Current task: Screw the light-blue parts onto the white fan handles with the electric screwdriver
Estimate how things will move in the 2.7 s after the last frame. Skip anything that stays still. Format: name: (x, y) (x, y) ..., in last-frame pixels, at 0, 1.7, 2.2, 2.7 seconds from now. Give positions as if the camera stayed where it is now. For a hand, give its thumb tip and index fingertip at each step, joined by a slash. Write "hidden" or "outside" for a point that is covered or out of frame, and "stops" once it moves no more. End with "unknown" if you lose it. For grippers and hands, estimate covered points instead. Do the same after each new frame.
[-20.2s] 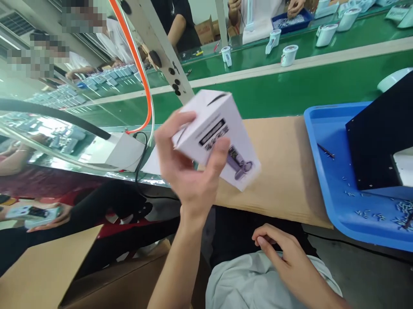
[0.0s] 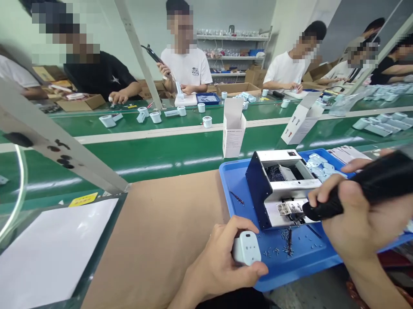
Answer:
black electric screwdriver: (368, 185) hidden (310, 252) outside
left hand: (270, 274)/(253, 234) (282, 282)/(254, 250) (280, 282)/(258, 238) (279, 267)/(262, 237)

